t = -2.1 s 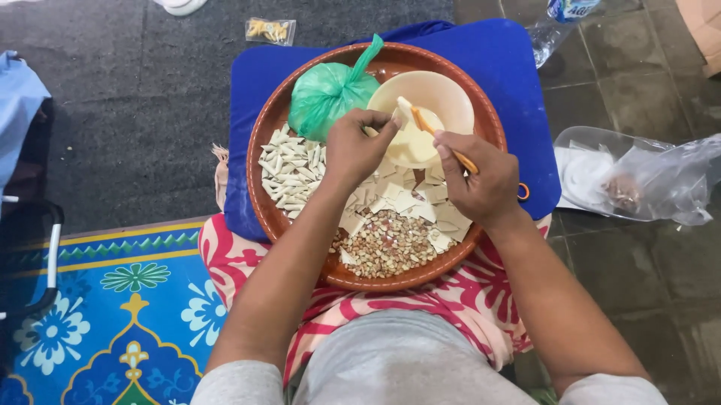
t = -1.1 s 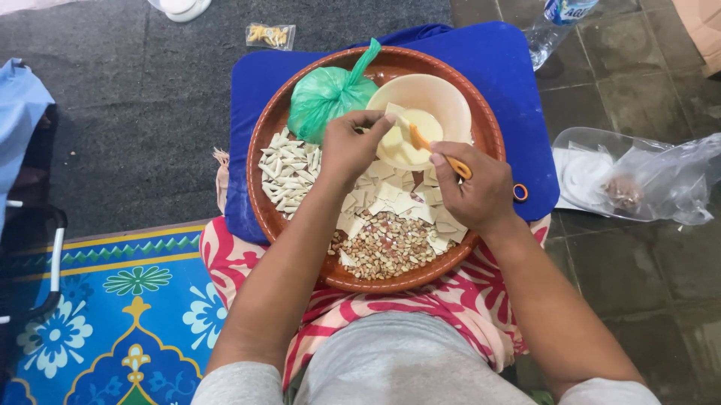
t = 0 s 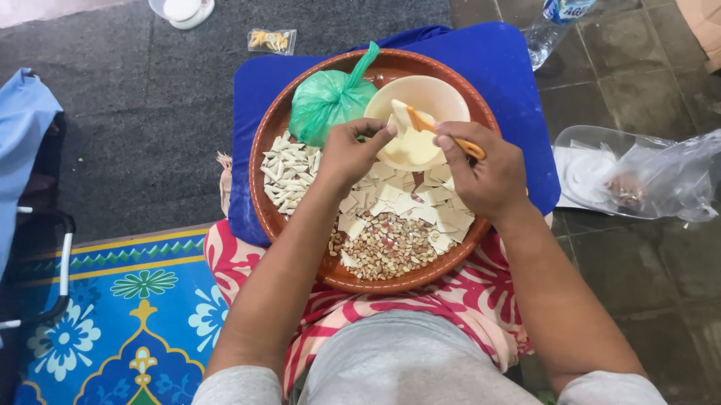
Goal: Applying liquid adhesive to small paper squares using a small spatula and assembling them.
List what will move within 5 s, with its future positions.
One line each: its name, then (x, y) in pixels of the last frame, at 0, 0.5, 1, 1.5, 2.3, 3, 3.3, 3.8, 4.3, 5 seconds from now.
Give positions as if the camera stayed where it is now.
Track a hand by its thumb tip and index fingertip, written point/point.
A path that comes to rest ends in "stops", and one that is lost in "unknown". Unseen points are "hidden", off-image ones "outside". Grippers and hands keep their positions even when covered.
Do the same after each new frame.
small orange brush: (444, 133) (442, 146) (445, 151) (461, 126) (445, 147) (454, 133) stops
small cream square wrapper: (399, 115) (397, 121) (390, 117) (393, 135) (400, 130) (397, 144) (392, 164) (403, 181) stops
left hand: (391, 131)/(387, 131) (392, 127)/(386, 127) (386, 121)/(380, 123) (385, 137)/(386, 140) (400, 142)/(395, 143) (391, 145)/(389, 147) (383, 167)/(387, 170) (398, 190)/(403, 190) (398, 199)/(405, 190) (403, 203)/(403, 191)
right hand: (443, 132)/(438, 129) (445, 146)/(438, 140) (445, 152)/(440, 146) (474, 125)/(470, 120) (446, 150)/(443, 143) (463, 132)/(461, 128) (473, 144)/(512, 117) (406, 196)/(401, 184) (410, 193)/(410, 185) (412, 192)/(413, 189)

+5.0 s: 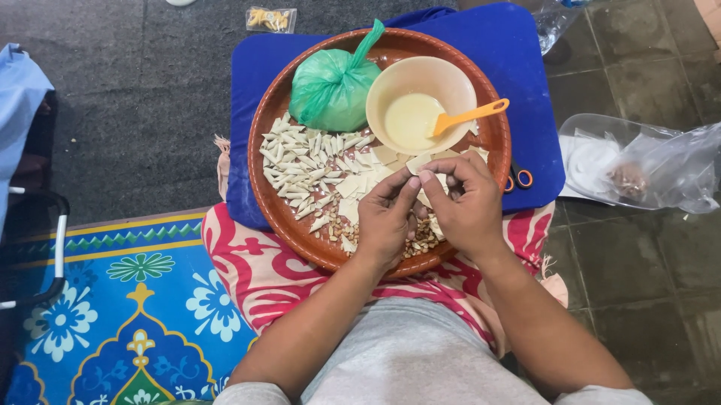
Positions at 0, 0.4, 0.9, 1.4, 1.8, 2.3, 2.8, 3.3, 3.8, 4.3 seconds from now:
left hand: (413, 184)/(412, 172) (414, 185)/(412, 175) (414, 186)/(414, 178) (411, 182)/(410, 178) (408, 175)/(405, 173) (416, 170)/(410, 165) (423, 169)/(424, 165) (423, 175)/(418, 168) stops
right hand: (425, 174)/(426, 170) (428, 174)/(442, 159) (425, 173)/(431, 167) (426, 177)/(431, 172) (426, 184)/(425, 171) (429, 184)/(427, 168) (434, 186)/(427, 167) (434, 190)/(427, 172) (438, 187)/(431, 172) (432, 191)/(425, 170)

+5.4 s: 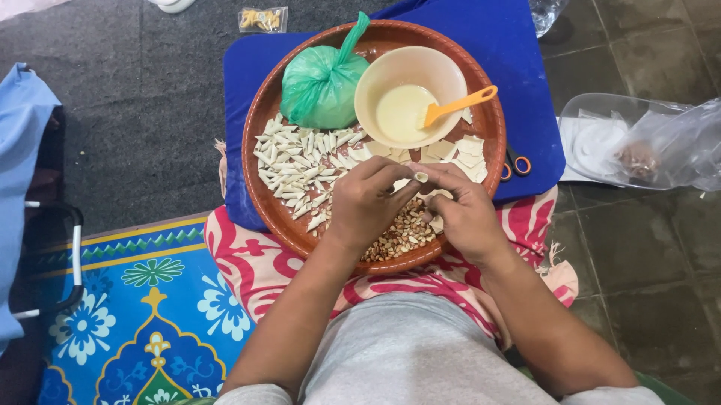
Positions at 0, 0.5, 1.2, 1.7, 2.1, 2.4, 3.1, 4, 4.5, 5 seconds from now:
small cream square wrapper: (420, 177) (417, 178) (416, 177) (414, 181) (418, 187) (400, 189) (403, 186) (393, 205) hidden hidden
left hand: (416, 178)/(410, 175) (411, 177)/(408, 177) (408, 178)/(408, 176) (411, 180)/(411, 177) (412, 191)/(412, 185) (408, 198)/(407, 186) (398, 194)/(403, 162) (387, 217)/(383, 177) (272, 196)/(262, 178) (282, 211)/(278, 192)
right hand: (429, 204)/(411, 166) (431, 201)/(411, 167) (436, 194)/(421, 170) (438, 189)/(423, 175) (429, 196)/(425, 175) (439, 193)/(434, 172) (432, 195)/(425, 177) (401, 198)/(396, 200) (473, 225)/(484, 237) unknown

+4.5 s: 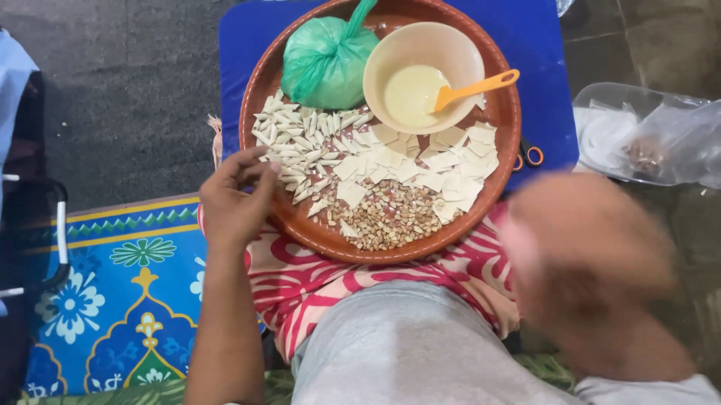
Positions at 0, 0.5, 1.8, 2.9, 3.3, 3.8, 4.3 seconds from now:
left hand: (277, 170)/(267, 149) (287, 187)/(283, 165) (308, 186)/(320, 176) (391, 242)/(388, 222) (383, 232)/(384, 213) (371, 232)/(372, 210) (399, 243)/(397, 214)

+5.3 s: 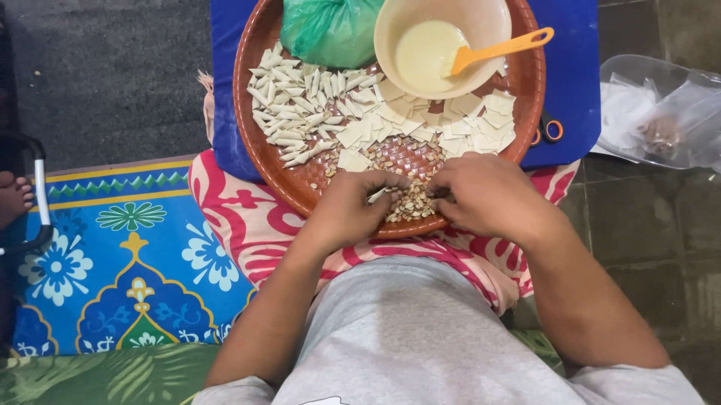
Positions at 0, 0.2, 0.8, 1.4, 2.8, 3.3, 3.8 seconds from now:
left hand: (388, 202)/(406, 189) (391, 207)/(409, 185) (404, 211)/(405, 184) (404, 194)/(399, 171) (350, 151)/(357, 139) (398, 149)/(409, 123) (383, 116)/(392, 105)
right hand: (443, 204)/(440, 197) (436, 208)/(440, 201) (430, 190)/(437, 192) (421, 199)/(415, 172) (460, 165)/(462, 170) (507, 131)/(491, 144) (492, 136)/(481, 146)

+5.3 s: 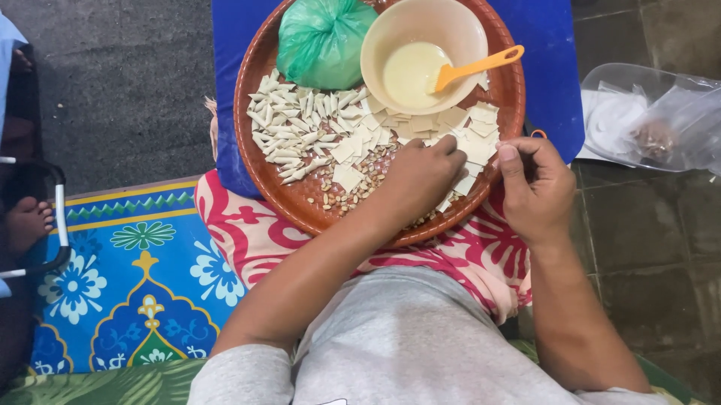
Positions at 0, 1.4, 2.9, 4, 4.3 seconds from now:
small cream square wrapper: hidden (468, 145) (497, 145) (488, 146) (499, 148)
left hand: (458, 169)/(459, 161) (450, 153)/(455, 140) (437, 171)/(441, 166) (446, 158)/(452, 149) (446, 189)/(460, 180)
right hand: (506, 145)/(499, 149) (485, 146)/(490, 145) (500, 146)/(506, 147) (495, 147)/(499, 146) (509, 144)/(513, 147)

